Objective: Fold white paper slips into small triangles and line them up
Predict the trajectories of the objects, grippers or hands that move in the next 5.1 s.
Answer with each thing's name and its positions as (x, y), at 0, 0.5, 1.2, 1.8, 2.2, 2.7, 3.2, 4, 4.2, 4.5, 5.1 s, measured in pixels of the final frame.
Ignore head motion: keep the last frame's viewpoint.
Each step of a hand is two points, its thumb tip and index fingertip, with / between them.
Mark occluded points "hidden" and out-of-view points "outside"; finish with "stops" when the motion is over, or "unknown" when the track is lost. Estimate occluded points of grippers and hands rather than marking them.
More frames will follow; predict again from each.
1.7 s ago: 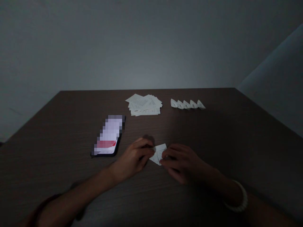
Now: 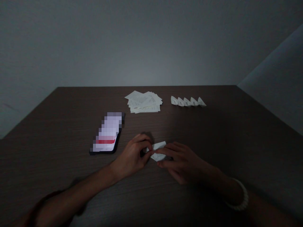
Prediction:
folded white paper slip: (158, 151) (159, 151) (157, 152) (157, 152) (157, 151) (159, 154) (158, 154) (159, 156) (159, 155) (160, 149) (159, 142)
left hand: (153, 151)/(154, 152) (148, 164)/(157, 165) (141, 154)/(145, 157) (145, 157)/(149, 158) (143, 155)/(147, 158) (143, 157)/(146, 160) (151, 158)/(154, 149) (151, 159)/(160, 148) (150, 159)/(159, 148) (155, 163)/(153, 156) (151, 145)/(151, 146)
right hand: (168, 168)/(159, 166) (169, 169)/(159, 167) (169, 168)/(159, 166) (170, 170)/(159, 165) (167, 172)/(152, 161) (176, 161)/(163, 153) (169, 161)/(161, 148) (168, 155)/(163, 141) (167, 152)/(162, 142) (168, 146)/(166, 140) (170, 149)/(168, 134)

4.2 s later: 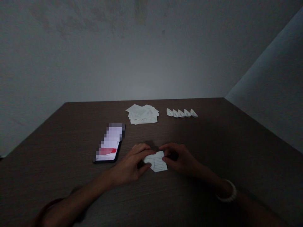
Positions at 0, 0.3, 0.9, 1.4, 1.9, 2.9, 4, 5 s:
folded white paper slip: (157, 161) (158, 155) (157, 148) (159, 150) (156, 157) (156, 161) (158, 157) (158, 158)
left hand: (149, 165)/(157, 154) (153, 168)/(152, 162) (150, 151)/(150, 152) (146, 156)/(154, 149) (149, 165)/(154, 165) (147, 171)/(151, 178) (154, 158)/(156, 161) (155, 157)/(157, 160)
right hand: (164, 158)/(160, 149) (165, 152)/(163, 147) (166, 154)/(164, 141) (166, 149)/(161, 143) (166, 163)/(161, 163) (163, 167)/(158, 163) (164, 167)/(159, 154) (163, 166)/(159, 155)

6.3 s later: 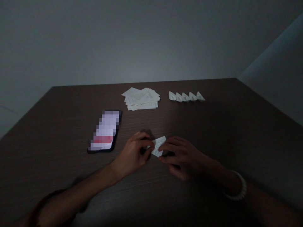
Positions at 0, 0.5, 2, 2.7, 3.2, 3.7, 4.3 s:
left hand: (153, 148)/(157, 149) (151, 148)/(154, 149) (143, 155)/(151, 156) (143, 153)/(143, 156) (147, 157)/(153, 153) (146, 158)/(153, 156) (152, 149)/(153, 143)
right hand: (170, 164)/(162, 163) (169, 164)/(162, 164) (168, 164)/(161, 164) (168, 163)/(161, 160) (169, 164)/(159, 162) (169, 165)/(157, 159) (169, 164)/(161, 165)

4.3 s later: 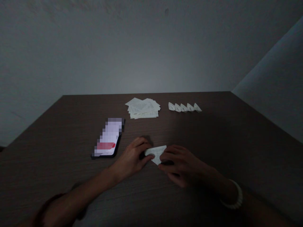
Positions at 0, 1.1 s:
right hand: (168, 171)/(161, 172) (160, 157)/(160, 149)

